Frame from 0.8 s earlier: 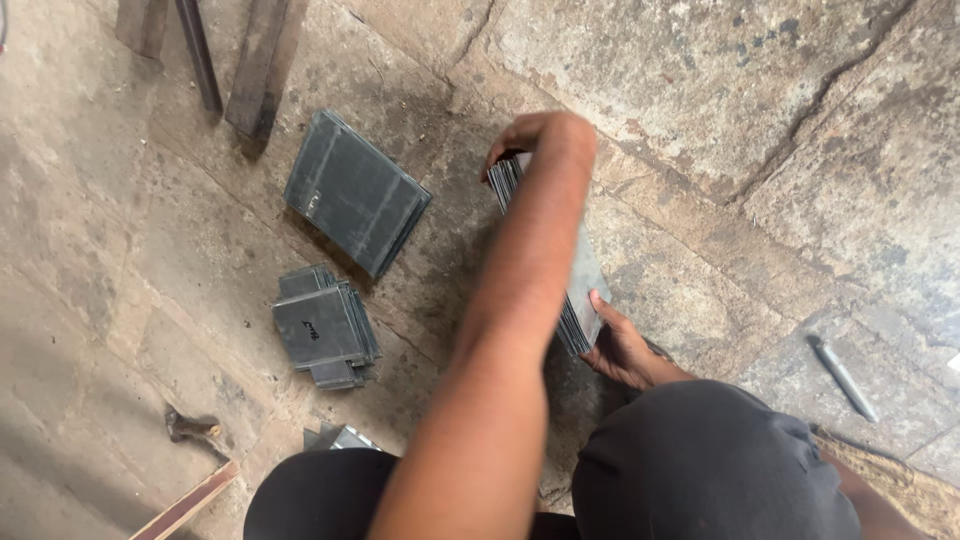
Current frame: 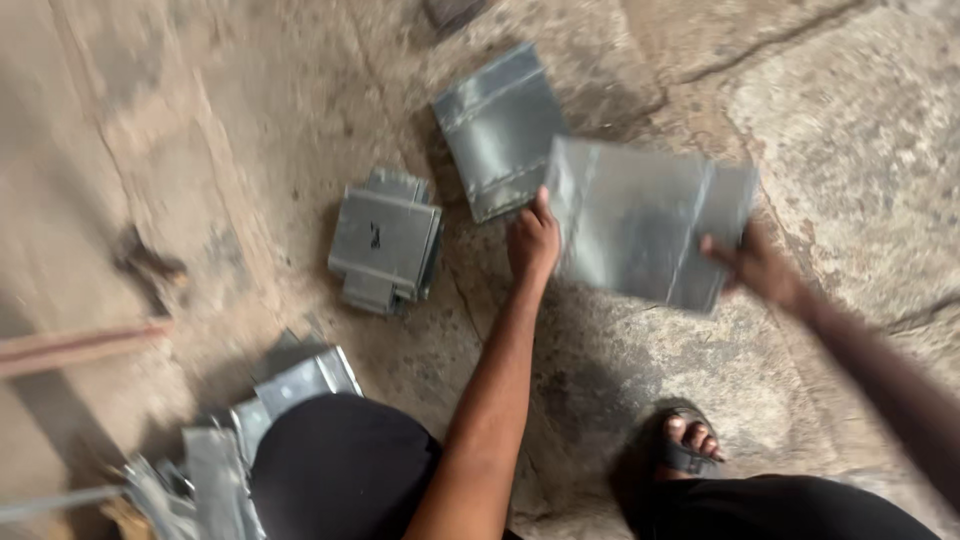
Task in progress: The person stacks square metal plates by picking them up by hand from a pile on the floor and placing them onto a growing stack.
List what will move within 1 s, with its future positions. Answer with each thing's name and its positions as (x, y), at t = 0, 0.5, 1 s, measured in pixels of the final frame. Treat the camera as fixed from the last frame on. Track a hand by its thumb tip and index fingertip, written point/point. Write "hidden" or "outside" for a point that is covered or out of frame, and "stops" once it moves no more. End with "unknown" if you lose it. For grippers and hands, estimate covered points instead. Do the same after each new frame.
bundle of square metal plates: (650, 224) (511, 114) (505, 126)
left hand: (544, 189)/(545, 212) (427, 135)/(455, 166) (427, 149)/(456, 171)
right hand: (705, 240)/(720, 213) (556, 65)/(563, 79) (529, 67)/(566, 91)

